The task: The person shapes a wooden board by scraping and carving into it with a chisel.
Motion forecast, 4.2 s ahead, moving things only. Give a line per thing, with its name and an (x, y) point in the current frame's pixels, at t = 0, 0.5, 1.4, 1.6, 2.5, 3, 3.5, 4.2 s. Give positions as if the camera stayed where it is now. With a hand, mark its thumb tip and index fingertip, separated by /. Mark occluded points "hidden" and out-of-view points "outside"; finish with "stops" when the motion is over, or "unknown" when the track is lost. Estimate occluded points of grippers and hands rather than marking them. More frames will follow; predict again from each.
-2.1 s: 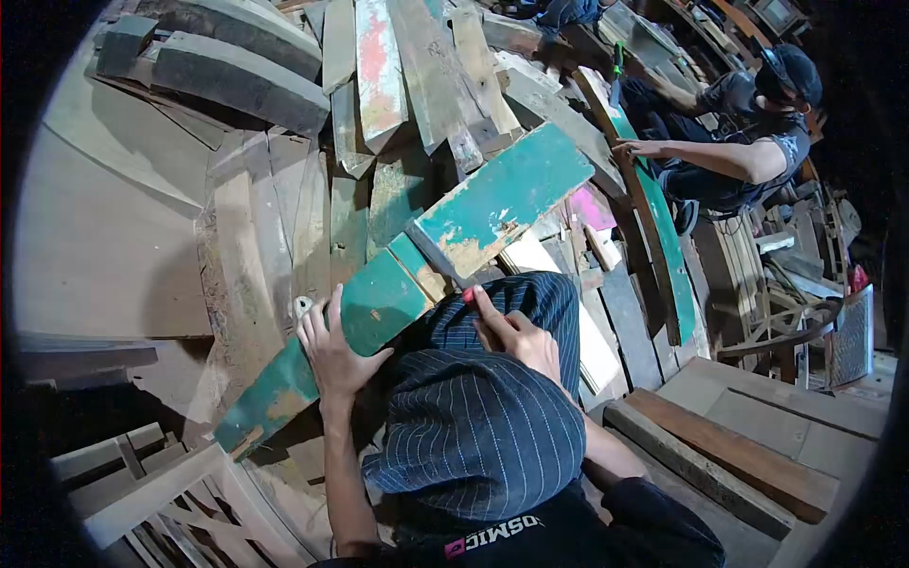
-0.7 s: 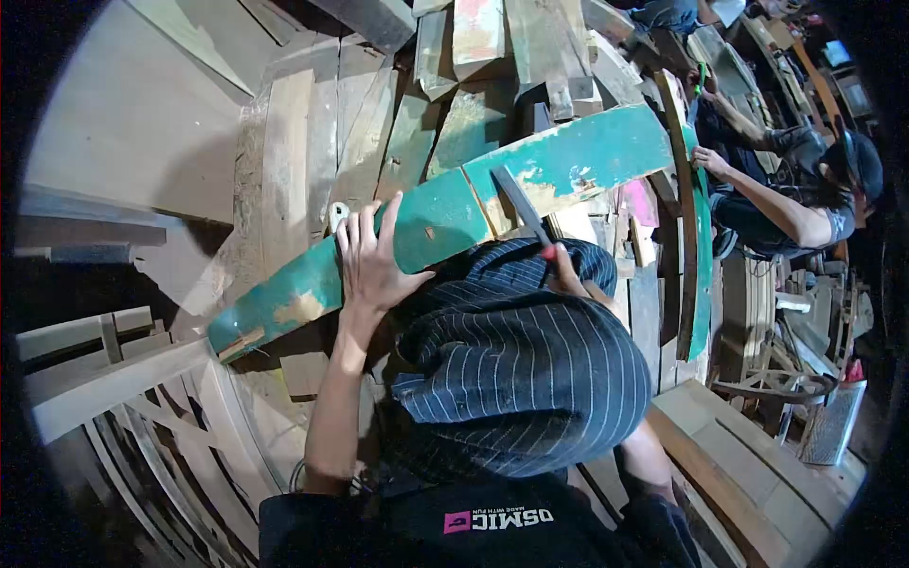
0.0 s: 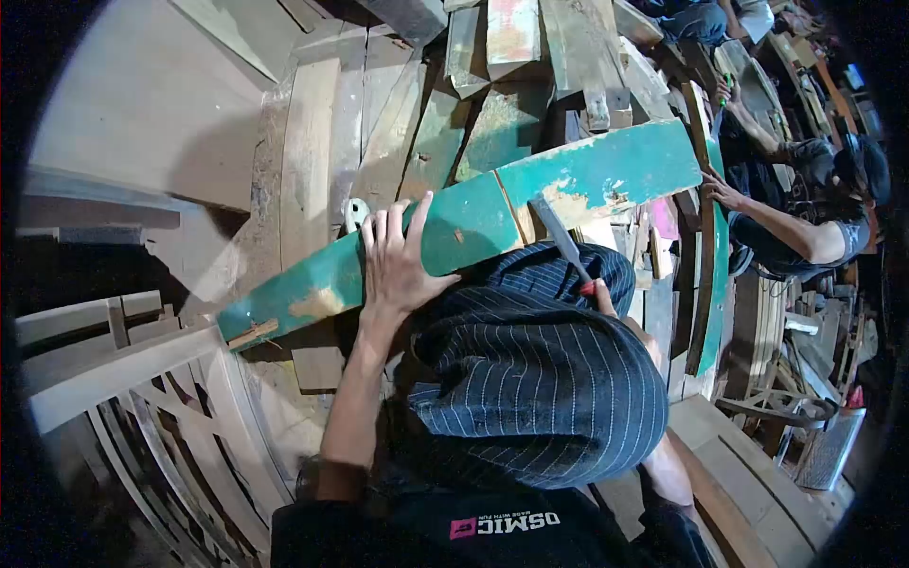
chisel with red and black handle: (577, 267) (560, 219) (555, 220) (578, 256) (550, 222) (586, 260) (535, 253) (528, 257)
right hand: (575, 302)/(581, 253) (578, 276)/(583, 227) (579, 277)/(579, 231) (600, 318)/(604, 260) (574, 277)/(573, 227) (602, 314)/(630, 271) (550, 309)/(572, 279) (524, 318)/(535, 289)

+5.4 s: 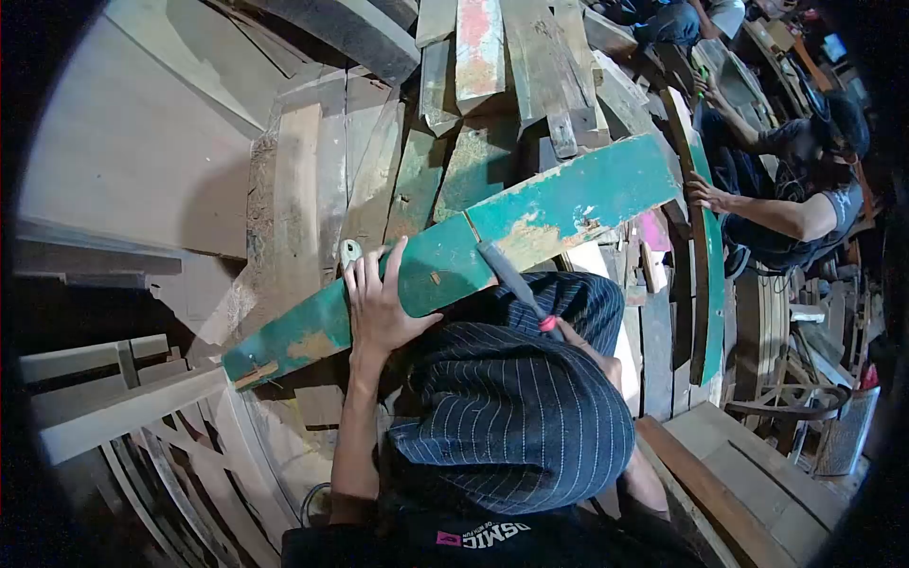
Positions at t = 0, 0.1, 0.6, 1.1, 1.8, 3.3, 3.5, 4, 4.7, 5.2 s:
chisel with red and black handle: (533, 305) (558, 286) (554, 287) (553, 291) (553, 295) (557, 303) (548, 287) (556, 303) (542, 274) (552, 305)
right hand: (568, 342)/(577, 305) (567, 342)/(578, 310) (564, 343)/(576, 313) (566, 341)/(577, 312) (556, 342)/(570, 316) (559, 356)/(574, 327) (551, 341)/(568, 312) (563, 367)/(578, 324) (548, 329)/(563, 297) (551, 361)/(563, 327)

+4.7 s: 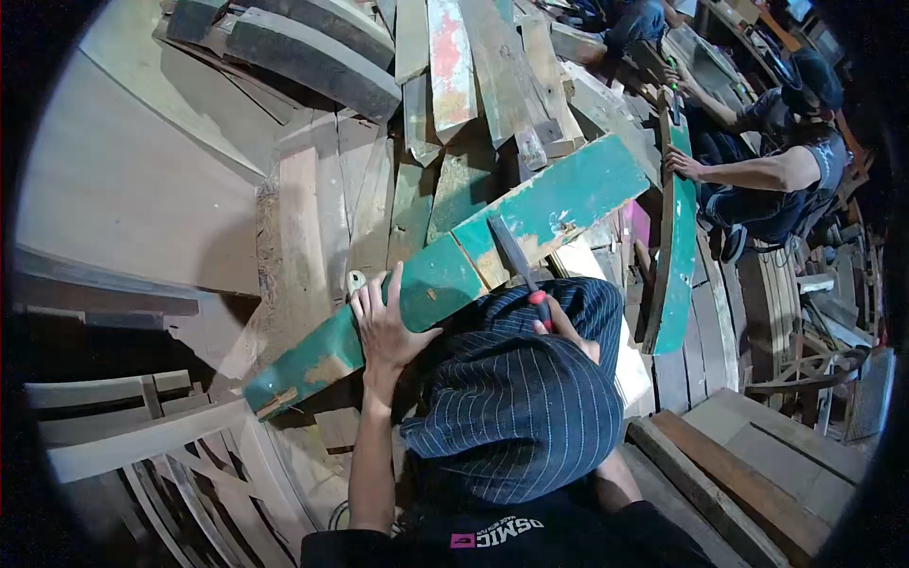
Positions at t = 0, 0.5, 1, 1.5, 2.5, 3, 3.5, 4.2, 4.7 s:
chisel with red and black handle: (527, 278) (539, 305) (535, 301) (547, 303) (560, 276) (537, 285) (543, 286) (513, 303) (515, 311)
right hand: (538, 328)/(550, 297) (544, 357)/(553, 325) (532, 339)/(544, 311) (563, 340)/(572, 310) (566, 324)/(579, 302) (551, 351)/(569, 319) (560, 350)/(576, 322) (509, 347)/(518, 333) (505, 342)/(506, 345)

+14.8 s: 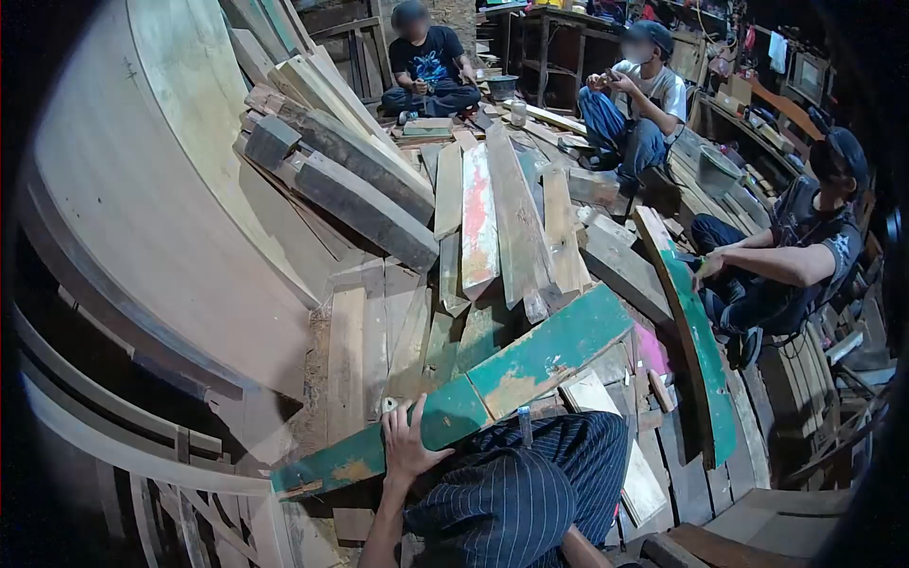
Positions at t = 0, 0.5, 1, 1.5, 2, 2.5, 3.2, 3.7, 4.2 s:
chisel with red and black handle: (527, 432) (528, 431) (530, 432) (527, 429) (527, 434) (555, 453) (561, 427) (578, 429) (570, 437)
left hand: (452, 450)/(422, 395) (453, 450)/(422, 394) (452, 450)/(422, 393) (452, 448)/(422, 394) (447, 453)/(430, 401) (416, 463)/(394, 413) (413, 455)/(386, 417) (396, 460)/(378, 425) (380, 368)/(375, 339)
right hand: (514, 467)/(516, 464) (523, 464)/(520, 469) (520, 465)/(517, 467) (518, 469)/(518, 467) (519, 475)/(520, 469) (538, 473)/(538, 468) (554, 457)/(558, 462) (567, 459)/(566, 468) (560, 458)/(563, 461)

